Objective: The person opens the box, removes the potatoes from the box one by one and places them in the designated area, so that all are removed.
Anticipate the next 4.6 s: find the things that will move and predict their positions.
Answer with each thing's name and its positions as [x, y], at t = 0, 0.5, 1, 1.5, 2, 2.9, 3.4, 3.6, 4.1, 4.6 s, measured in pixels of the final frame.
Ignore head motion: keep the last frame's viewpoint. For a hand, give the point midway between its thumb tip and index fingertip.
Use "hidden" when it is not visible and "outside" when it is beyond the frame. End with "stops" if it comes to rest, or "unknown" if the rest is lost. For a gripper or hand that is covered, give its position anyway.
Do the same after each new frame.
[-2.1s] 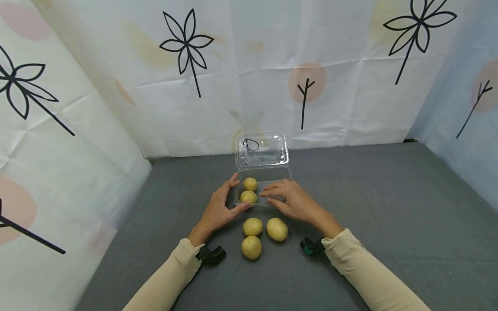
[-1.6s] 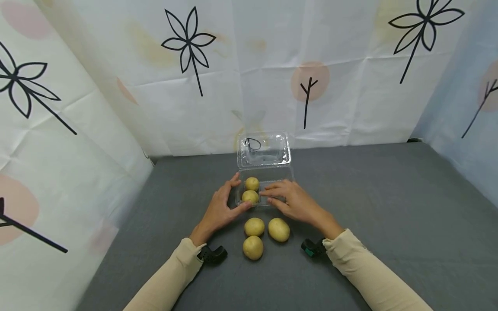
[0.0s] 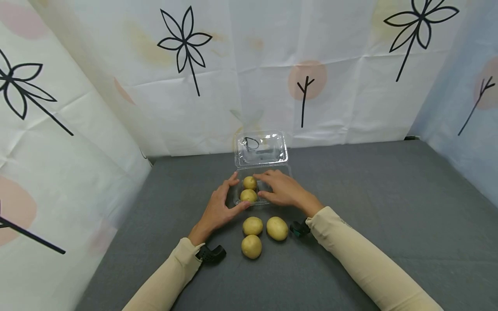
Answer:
right hand: [254, 186] [251, 187] [250, 190] [248, 195] stops

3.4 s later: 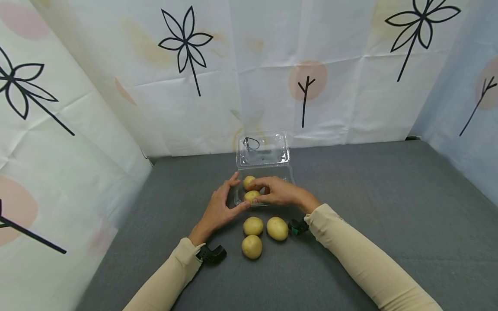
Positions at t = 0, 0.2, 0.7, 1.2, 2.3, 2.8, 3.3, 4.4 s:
yellow potato: [252, 197] [252, 197] [252, 197] [253, 197] [255, 193] [262, 192] [267, 191] [271, 198]
right hand: [249, 196] [249, 197] [249, 197] [249, 196] [250, 192] [258, 190] [263, 189] [269, 197]

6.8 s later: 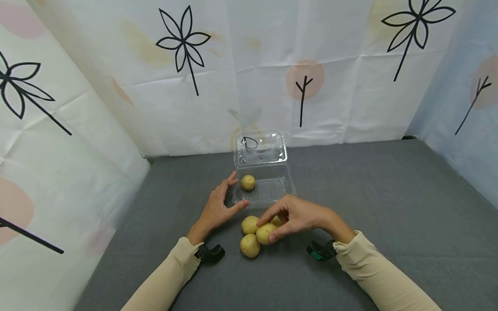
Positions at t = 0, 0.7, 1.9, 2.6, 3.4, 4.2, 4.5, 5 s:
yellow potato: [267, 234] [267, 241] [271, 249] stops
right hand: [263, 235] [263, 244] [266, 253] [264, 252] [261, 248] [259, 212] [261, 207] [264, 198]

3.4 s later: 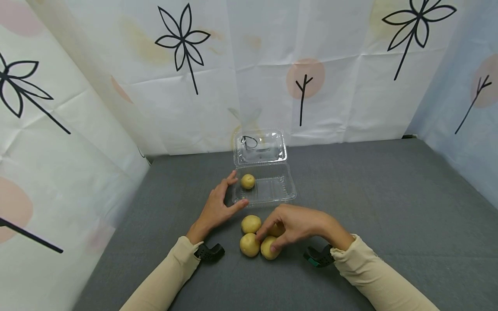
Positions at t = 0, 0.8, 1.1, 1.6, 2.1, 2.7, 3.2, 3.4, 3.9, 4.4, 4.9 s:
right hand: [261, 247] [259, 212] [261, 206] [264, 197] [265, 194] [266, 194] [265, 194] [264, 193] [260, 191] [260, 188] [256, 187]

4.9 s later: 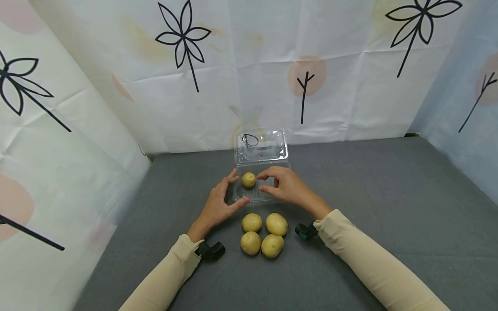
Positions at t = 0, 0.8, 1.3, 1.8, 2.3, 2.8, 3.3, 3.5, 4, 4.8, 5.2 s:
right hand: [257, 185] [249, 186] [248, 184] [248, 181] [247, 179] [246, 179] [245, 182] [247, 183] [247, 185] stops

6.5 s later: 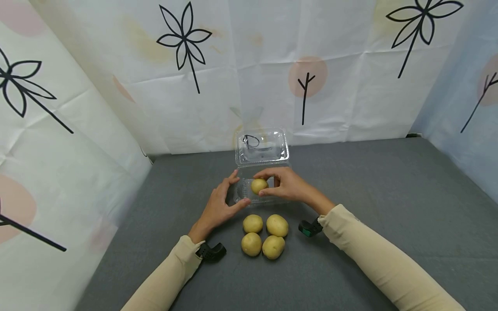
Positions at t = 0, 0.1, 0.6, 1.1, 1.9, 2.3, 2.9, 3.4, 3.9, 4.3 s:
yellow potato: [259, 186] [260, 187] [264, 187] [266, 187] [274, 189] [275, 194] [280, 204] [287, 222] [289, 228] [291, 233]
right hand: [255, 187] [255, 187] [259, 189] [263, 188] [271, 190] [273, 195] [278, 206] [283, 224] [285, 230] [286, 236]

